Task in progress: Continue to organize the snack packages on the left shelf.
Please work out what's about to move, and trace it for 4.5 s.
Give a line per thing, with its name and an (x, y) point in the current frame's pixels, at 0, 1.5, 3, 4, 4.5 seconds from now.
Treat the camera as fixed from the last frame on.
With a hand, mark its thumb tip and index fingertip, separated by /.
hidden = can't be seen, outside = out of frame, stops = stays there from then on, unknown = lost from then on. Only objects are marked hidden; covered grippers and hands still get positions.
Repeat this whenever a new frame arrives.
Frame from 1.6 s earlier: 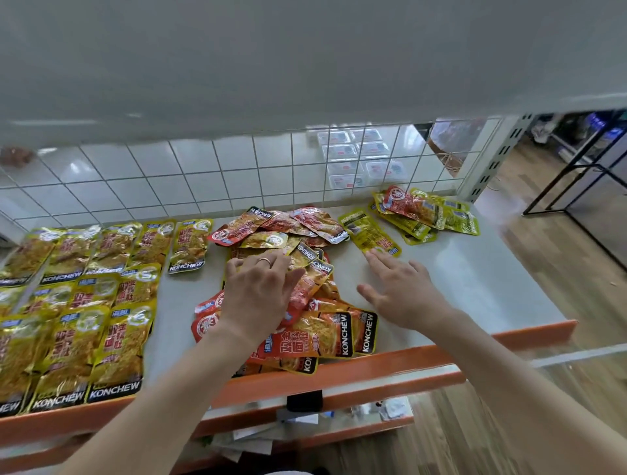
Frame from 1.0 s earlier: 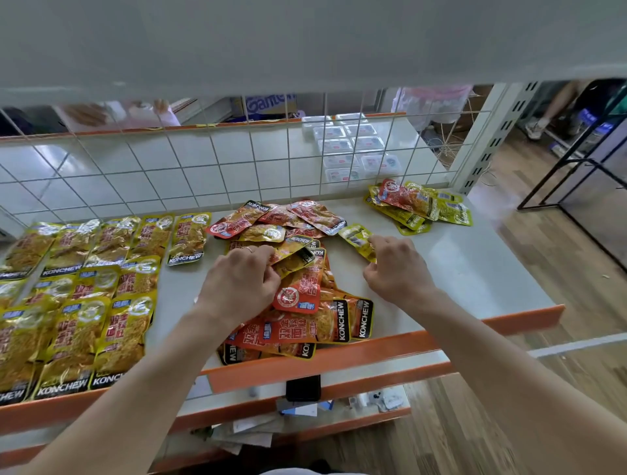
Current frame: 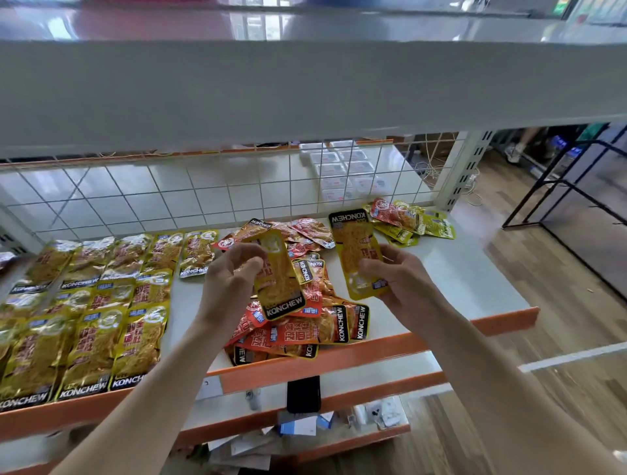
yellow KONCHEW snack packet: (274, 274) (226, 288) (77, 357) (184, 280) (188, 286)
yellow KONCHEW snack packet: (359, 254) (369, 288) (193, 344) (247, 286) (230, 291)
left hand: (260, 258)/(272, 254) (224, 271)/(219, 259) (89, 334)/(82, 324) (182, 265)/(171, 267) (184, 270)/(166, 271)
right hand: (357, 267)/(355, 254) (370, 276)/(353, 263) (202, 328)/(205, 317) (254, 272)/(257, 267) (238, 278)/(239, 277)

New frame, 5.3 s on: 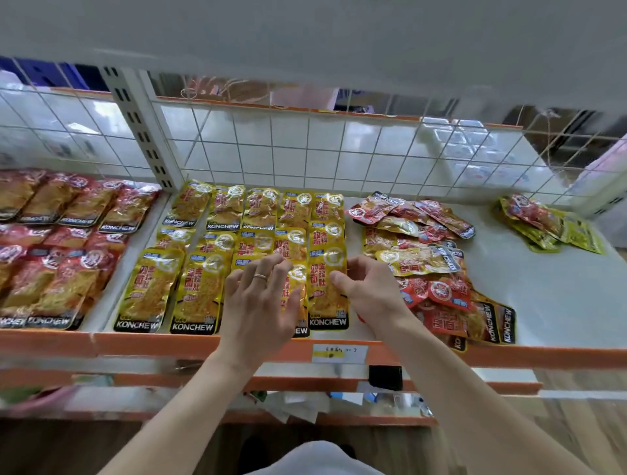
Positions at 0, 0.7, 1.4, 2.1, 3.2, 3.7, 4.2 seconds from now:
yellow KONCHEW snack packet: (327, 287) (331, 293) (328, 300) stops
pile of red and yellow snack packets: (426, 272) (426, 272) (426, 272) (426, 272) (426, 272) (426, 272) (445, 274)
left hand: (297, 288)/(287, 269) (293, 291)/(283, 273) (299, 299)/(288, 277) (300, 299)/(292, 277) (344, 284)/(334, 255) (451, 337)/(437, 280) (475, 312)/(447, 259)
right hand: (330, 271)/(333, 272) (333, 275)/(341, 275) (323, 294)/(335, 274) (320, 296)/(320, 266) (359, 279)/(361, 245) (500, 301)/(503, 265) (489, 335)/(492, 276)

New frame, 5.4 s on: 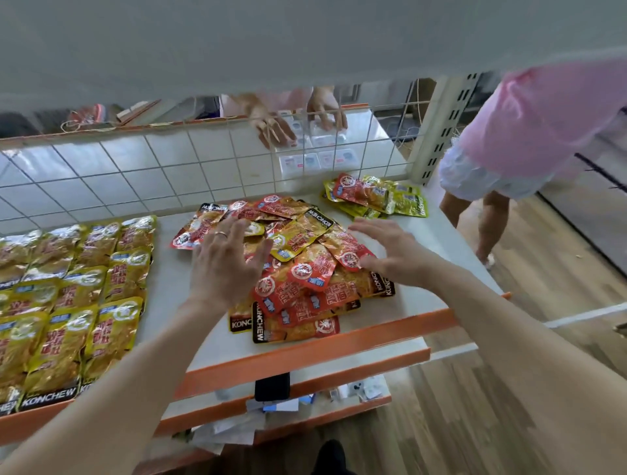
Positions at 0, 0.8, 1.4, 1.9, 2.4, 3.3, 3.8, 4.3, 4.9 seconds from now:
yellow KONCHEW snack packet: (300, 234) (298, 223) (216, 247) (142, 284) (143, 255) (189, 238) (165, 235) (174, 235) (161, 238)
red KONCHEW snack packet: (359, 191) (358, 205) (311, 210) (213, 266) (189, 281) (220, 282) (212, 281) (212, 285) (147, 286)
left hand: (271, 237)/(247, 223) (294, 235)/(281, 222) (221, 241)/(216, 222) (134, 266)/(127, 258) (138, 238)/(131, 234) (186, 224)/(175, 230) (162, 218)/(144, 226) (167, 221)/(144, 217) (102, 256)/(94, 251)
right hand: (357, 260)/(348, 224) (370, 216)/(368, 202) (313, 214)/(310, 203) (211, 263)/(205, 249) (187, 276)/(183, 264) (219, 274)/(215, 261) (211, 274)/(208, 261) (211, 276)/(208, 263) (144, 280)/(138, 266)

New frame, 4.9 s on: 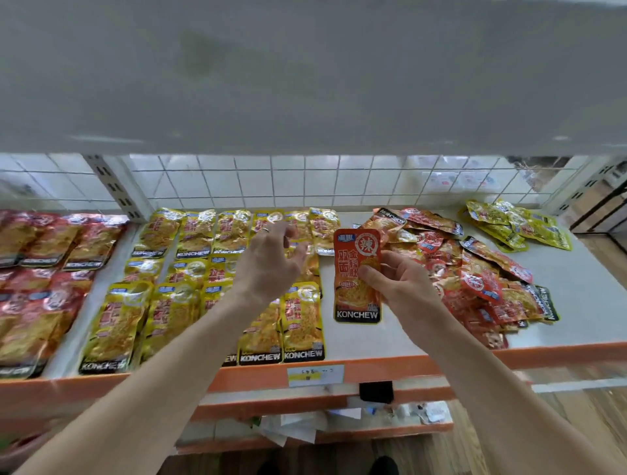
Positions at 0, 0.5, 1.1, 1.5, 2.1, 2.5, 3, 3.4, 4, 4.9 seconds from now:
red KONCHEW snack packet: (357, 275) (241, 325) (41, 379) outside outside outside outside outside outside outside
left hand: (304, 243)/(292, 237) (181, 343)/(171, 327) outside outside outside outside outside outside outside outside
right hand: (360, 270)/(355, 257) (239, 316)/(240, 302) (40, 367)/(46, 350) outside outside outside outside outside outside outside

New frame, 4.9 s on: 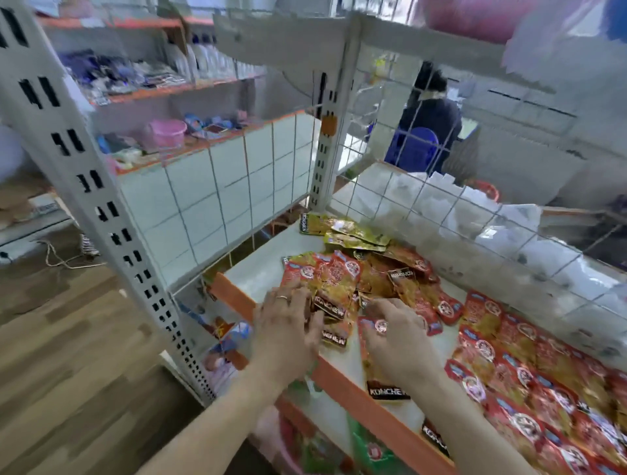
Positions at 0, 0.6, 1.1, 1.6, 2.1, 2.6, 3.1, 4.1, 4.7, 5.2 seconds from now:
red KONCHEW snack packet: (293, 279) (287, 263) (299, 264) (498, 372) outside outside outside outside outside outside
red KONCHEW snack packet: (336, 284) (337, 281) (367, 280) (572, 423) outside outside outside outside outside outside
left hand: (320, 309)/(311, 291) (290, 274)/(282, 256) (301, 258)/(304, 252) (493, 369)/(511, 369) outside outside outside outside outside outside
right hand: (363, 318)/(363, 303) (321, 277)/(345, 289) (367, 281)/(366, 277) (586, 436)/(589, 423) outside outside outside outside outside outside

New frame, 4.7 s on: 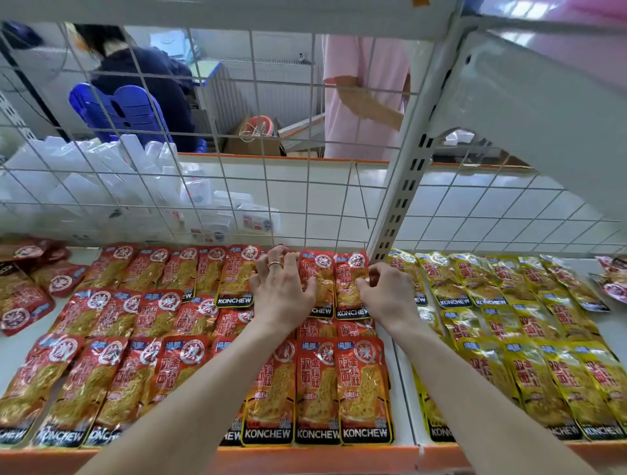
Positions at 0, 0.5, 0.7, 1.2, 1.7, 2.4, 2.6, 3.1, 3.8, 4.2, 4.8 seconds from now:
left hand: (314, 275)/(298, 254) (314, 276)/(307, 258) (315, 275)/(307, 257) (326, 293)/(327, 257) (427, 395)/(433, 347) outside outside outside outside outside outside
right hand: (359, 275)/(367, 271) (359, 277)/(371, 270) (357, 276)/(372, 260) (363, 297)/(372, 275) (513, 435)/(525, 399) outside outside outside outside outside outside

